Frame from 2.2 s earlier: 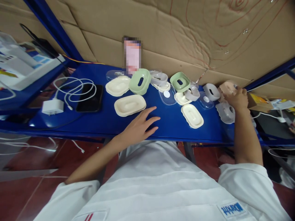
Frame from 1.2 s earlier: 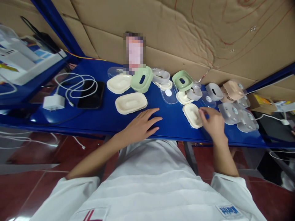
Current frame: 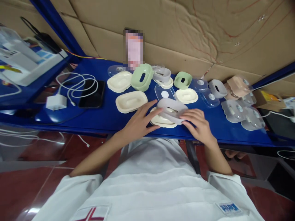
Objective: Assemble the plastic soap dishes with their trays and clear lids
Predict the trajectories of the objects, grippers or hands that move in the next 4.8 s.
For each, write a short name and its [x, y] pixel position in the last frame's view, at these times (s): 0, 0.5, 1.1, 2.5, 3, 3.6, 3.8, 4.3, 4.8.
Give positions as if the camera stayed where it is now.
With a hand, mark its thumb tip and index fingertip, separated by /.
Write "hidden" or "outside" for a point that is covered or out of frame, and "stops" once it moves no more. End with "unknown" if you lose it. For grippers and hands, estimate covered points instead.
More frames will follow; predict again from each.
cream soap dish tray: [163, 122] [167, 128] [169, 130] [164, 125] hidden hidden hidden hidden hidden
grey slotted soap dish insert: [172, 111] [165, 115] [168, 118] [163, 115] [161, 114] [162, 113] [163, 112] [244, 99] [244, 103]
clear lid with sticker: [165, 94] [165, 94] [165, 94] [169, 100] [161, 110] [162, 109] [163, 108] [246, 95] [246, 101]
left hand: [159, 126]/[163, 110] [159, 126]/[161, 124] [162, 130]/[164, 126] [157, 122]/[161, 112] [157, 121]/[159, 111] [156, 119]/[160, 111] [156, 120]/[162, 110] [155, 120]/[160, 113] [149, 113]/[149, 105]
right hand: [182, 124]/[178, 120] [180, 129]/[172, 124] [176, 135]/[171, 126] [178, 110]/[175, 94] [168, 125]/[163, 110] [168, 124]/[163, 110] [169, 123]/[165, 107] [232, 110]/[256, 97] [230, 108]/[259, 100]

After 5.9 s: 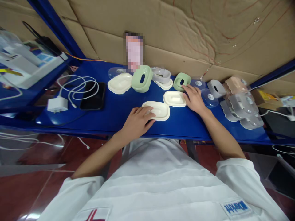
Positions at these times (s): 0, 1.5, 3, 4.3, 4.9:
cream soap dish tray: [156, 110] [156, 117] hidden hidden hidden
green slotted soap dish insert: [182, 82] [156, 107] [154, 108] [154, 112] [156, 111]
clear lid with sticker: [118, 72] [118, 72] [119, 71] [153, 109] [156, 109]
left hand: [153, 119]/[154, 117] [154, 118]/[151, 110] [127, 76]/[116, 59] [151, 121]/[151, 103] [151, 122]/[153, 102]
right hand: [183, 94]/[181, 86] [167, 120]/[161, 111] [166, 118]/[158, 113] [165, 120]/[160, 108] [166, 122]/[160, 109]

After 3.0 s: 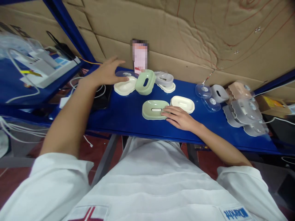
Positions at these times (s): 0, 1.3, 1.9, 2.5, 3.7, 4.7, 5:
green slotted soap dish insert: [155, 110] [155, 113] [157, 112] [187, 88] stops
clear lid with sticker: [124, 74] [155, 110] [157, 110] [188, 85] stops
cream soap dish tray: [183, 104] [183, 104] [183, 104] [183, 104] [169, 105] [166, 117] [164, 114]
grey slotted soap dish insert: [219, 93] [219, 93] [219, 93] [219, 93] [197, 85] [166, 109] [165, 106]
clear lid with sticker: [212, 103] [212, 103] [212, 103] [212, 103] [212, 103] [197, 103] [180, 103]
left hand: [132, 79]/[123, 63] [153, 122]/[153, 104] [152, 123]/[155, 104] [152, 124]/[157, 111] [161, 109]/[167, 102] [161, 117]/[166, 106] [162, 117]/[170, 96]
right hand: [167, 120]/[160, 115] [166, 122]/[161, 110] [167, 124]/[162, 111] [192, 93]/[194, 85] [200, 92]/[199, 86] [188, 107]/[193, 96] [174, 114]/[175, 96]

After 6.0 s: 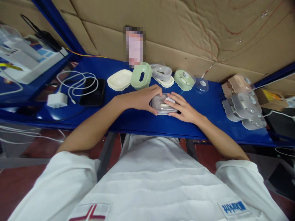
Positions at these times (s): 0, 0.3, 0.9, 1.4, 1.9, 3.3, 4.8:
grey slotted soap dish insert: [164, 105] [163, 105] [162, 106] [166, 104] [166, 104] [168, 103] [216, 84]
clear lid with sticker: [165, 102] [164, 102] [164, 103] [168, 100] [167, 101] [169, 100] [217, 81]
cream soap dish tray: [120, 80] [120, 80] [120, 80] [120, 80] [120, 80] [120, 80] [127, 77]
left hand: [159, 115]/[162, 99] [158, 116]/[161, 99] [156, 115]/[160, 99] [159, 111]/[164, 96] [162, 111]/[164, 97] [161, 111]/[166, 96] [137, 81]/[129, 78]
right hand: [169, 115]/[164, 101] [169, 115]/[162, 103] [167, 117]/[161, 103] [169, 115]/[165, 100] [170, 115]/[169, 95] [172, 113]/[169, 95] [210, 81]/[221, 82]

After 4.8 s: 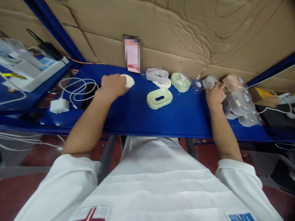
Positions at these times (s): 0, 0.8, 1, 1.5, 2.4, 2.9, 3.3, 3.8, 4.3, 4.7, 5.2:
cream soap dish tray: [126, 82] [153, 94] [159, 99] [162, 110] [161, 114] [161, 111] hidden hidden hidden hidden hidden
green slotted soap dish insert: [159, 98] [169, 103] [179, 95] [163, 102] [159, 105] [161, 102] [162, 102] [160, 102] [160, 103] [163, 100] [202, 81]
clear lid with sticker: [197, 86] [197, 86] [197, 86] [197, 86] [193, 90] [172, 96] [163, 98] [162, 99] [162, 99] [165, 96] [204, 78]
left hand: [136, 84]/[127, 82] [148, 101]/[151, 99] [154, 106]/[157, 105] [156, 110]/[158, 105] [152, 112]/[151, 110] [156, 108]/[160, 95] [157, 107]/[158, 99] [154, 107]/[156, 101] [152, 108]/[155, 102] [157, 105]/[162, 97] [158, 103]/[163, 98]
right hand: [205, 82]/[216, 82] [171, 113]/[169, 107] [180, 102]/[180, 98] [166, 113]/[162, 106] [187, 93]/[197, 85] [173, 108]/[173, 96] [170, 109]/[167, 99] [166, 114]/[161, 99] [165, 113]/[161, 100] [169, 110]/[166, 96] [201, 83]/[207, 78]

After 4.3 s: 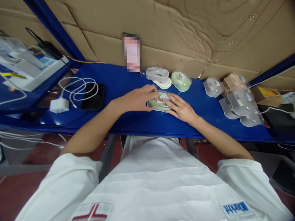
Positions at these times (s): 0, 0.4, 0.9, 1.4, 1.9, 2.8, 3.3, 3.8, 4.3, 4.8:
green slotted soap dish insert: [160, 103] [163, 100] [204, 80] [194, 82] [196, 84] stops
clear lid with sticker: [162, 99] [165, 96] [205, 77] [195, 79] [198, 81] stops
cream soap dish tray: [164, 83] [164, 83] [164, 83] [164, 83] [167, 100] [164, 105] [159, 108] [161, 106] hidden hidden
grey slotted soap dish insert: [158, 74] [158, 74] [158, 74] [158, 74] [158, 82] [164, 97] [159, 100] [161, 100] [162, 98] [164, 98]
clear lid with sticker: [150, 72] [150, 72] [150, 72] [150, 72] [150, 72] [150, 72] [150, 72] [159, 91] [163, 95] [165, 95]
left hand: [152, 107]/[155, 102] [157, 105]/[162, 97] [158, 103]/[163, 97] [154, 95]/[159, 84] [159, 97]/[166, 93] [158, 103]/[162, 101] [152, 88]/[151, 78] [157, 93]/[157, 87] [161, 107]/[165, 90] [161, 103]/[164, 91]
right hand: [166, 112]/[161, 100] [169, 110]/[166, 96] [202, 82]/[209, 77] [184, 91]/[185, 82] [173, 103]/[168, 100] [168, 112]/[167, 104] [169, 110]/[166, 101] [170, 108]/[171, 87] [171, 106]/[166, 94] [173, 104]/[170, 92]

